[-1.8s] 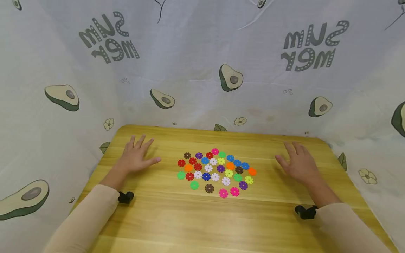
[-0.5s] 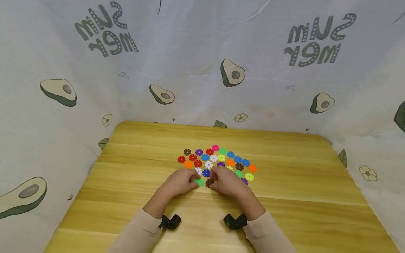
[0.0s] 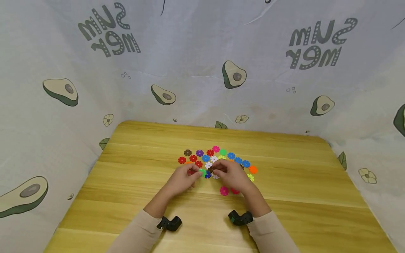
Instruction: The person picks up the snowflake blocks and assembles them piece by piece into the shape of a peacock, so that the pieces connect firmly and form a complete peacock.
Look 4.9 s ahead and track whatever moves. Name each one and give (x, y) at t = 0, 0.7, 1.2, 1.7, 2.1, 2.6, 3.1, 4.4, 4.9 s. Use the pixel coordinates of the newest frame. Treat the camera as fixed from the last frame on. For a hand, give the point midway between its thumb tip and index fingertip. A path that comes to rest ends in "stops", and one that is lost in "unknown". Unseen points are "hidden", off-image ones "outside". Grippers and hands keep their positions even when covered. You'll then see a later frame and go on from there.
brown snowflake block: (211, 170) (209, 169) (207, 169) stops

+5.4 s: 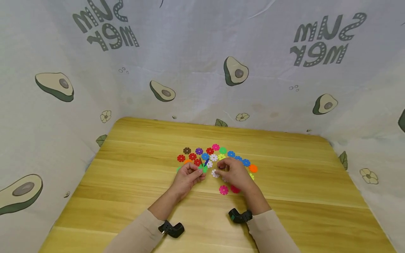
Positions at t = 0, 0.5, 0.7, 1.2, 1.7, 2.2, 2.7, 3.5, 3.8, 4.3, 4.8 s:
white snowflake block: (215, 174) (215, 173) (214, 171) (213, 166) (212, 165) (211, 167) (211, 166) (211, 165) (210, 164) stops
purple snowflake block: hidden hidden hidden hidden hidden hidden hidden (221, 165) (220, 166) (214, 165) (212, 166)

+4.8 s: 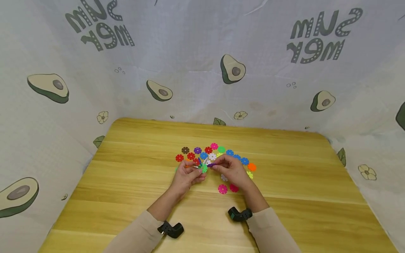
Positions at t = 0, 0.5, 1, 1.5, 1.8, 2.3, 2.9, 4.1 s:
white snowflake block: (224, 178) (224, 178) (224, 178) (224, 178) (224, 176) (223, 175) (216, 169) (211, 170)
right hand: (221, 167) (219, 169) (217, 169) (228, 170) (231, 177) (229, 177) (223, 172) (216, 173)

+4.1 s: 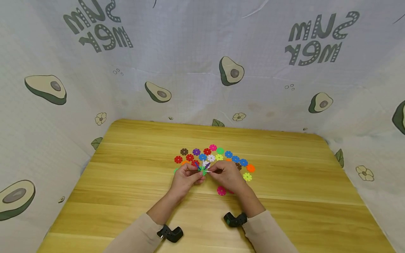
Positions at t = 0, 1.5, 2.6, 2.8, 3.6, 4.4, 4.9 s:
purple snowflake block: (208, 166) (207, 165) (207, 169) (208, 171) (209, 174) (209, 176) (209, 178)
white snowflake block: (209, 171) (208, 171) (208, 175) (209, 177) (208, 180) (207, 182) (207, 184)
yellow snowflake block: hidden hidden (224, 171) (224, 171) (211, 165) (209, 166) (208, 168)
right hand: (215, 174) (217, 171) (231, 173) (230, 173) (219, 165) (217, 167) (216, 169)

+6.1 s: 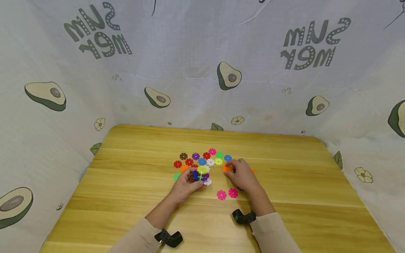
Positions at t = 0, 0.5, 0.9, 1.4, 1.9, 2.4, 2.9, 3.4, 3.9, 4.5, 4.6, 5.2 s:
white snowflake block: (202, 175) (201, 176) (199, 175) (198, 175) (198, 175) (197, 174) (197, 174) (196, 172) stops
yellow snowflake block: (202, 169) (201, 170) (199, 169) (198, 169) (199, 169) (197, 168) (197, 168) (195, 167) stops
orange snowflake block: (226, 169) (219, 170) (211, 170) (208, 171) (206, 173) (207, 172) (207, 170) (205, 169) stops
brown snowflake block: hidden hidden hidden hidden (239, 170) (237, 171) (236, 171) (232, 172) (212, 173) (210, 175) stops
right hand: (233, 171) (225, 171) (218, 172) (216, 174) (214, 175) (236, 161) (245, 172) (240, 173) (221, 174) (217, 176) stops

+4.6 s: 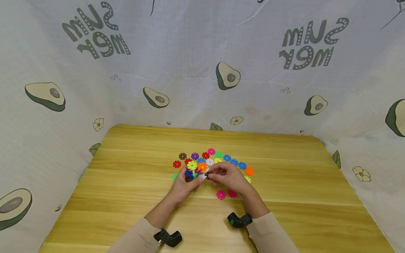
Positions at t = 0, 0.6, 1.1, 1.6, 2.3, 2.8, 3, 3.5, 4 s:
dark blue snowflake block: (189, 174) (189, 174) (191, 173) (193, 174) (195, 175) (197, 174) (198, 174) (202, 177) (202, 178)
purple snowflake block: (199, 172) (199, 173) (201, 171) (203, 173) (205, 175) (206, 179) (206, 181) (205, 187) (206, 188)
white snowflake block: (202, 176) (203, 178) (204, 175) (207, 177) (207, 180) (206, 185) (205, 187) (202, 192) (202, 193)
yellow snowflake block: (192, 165) (192, 166) (193, 164) (196, 166) (200, 167) (206, 169) (207, 171) (211, 179) (211, 180)
orange snowflake block: (202, 167) (202, 168) (203, 165) (207, 167) (210, 171) (213, 179) (212, 181) (211, 189) (211, 190)
brown snowflake block: (209, 175) (208, 177) (210, 173) (214, 175) (213, 181) (211, 189) (209, 189) (203, 196) (202, 197)
light blue snowflake block: (242, 165) (242, 165) (242, 165) (242, 165) (243, 164) (229, 159) (219, 161) (206, 169) (205, 172)
left hand: (207, 173) (207, 173) (204, 173) (206, 176) (207, 176) (210, 175) (211, 175) (213, 181) (213, 183)
right hand: (216, 176) (214, 177) (220, 172) (249, 165) (253, 162) (237, 159) (228, 161) (215, 169) (213, 170)

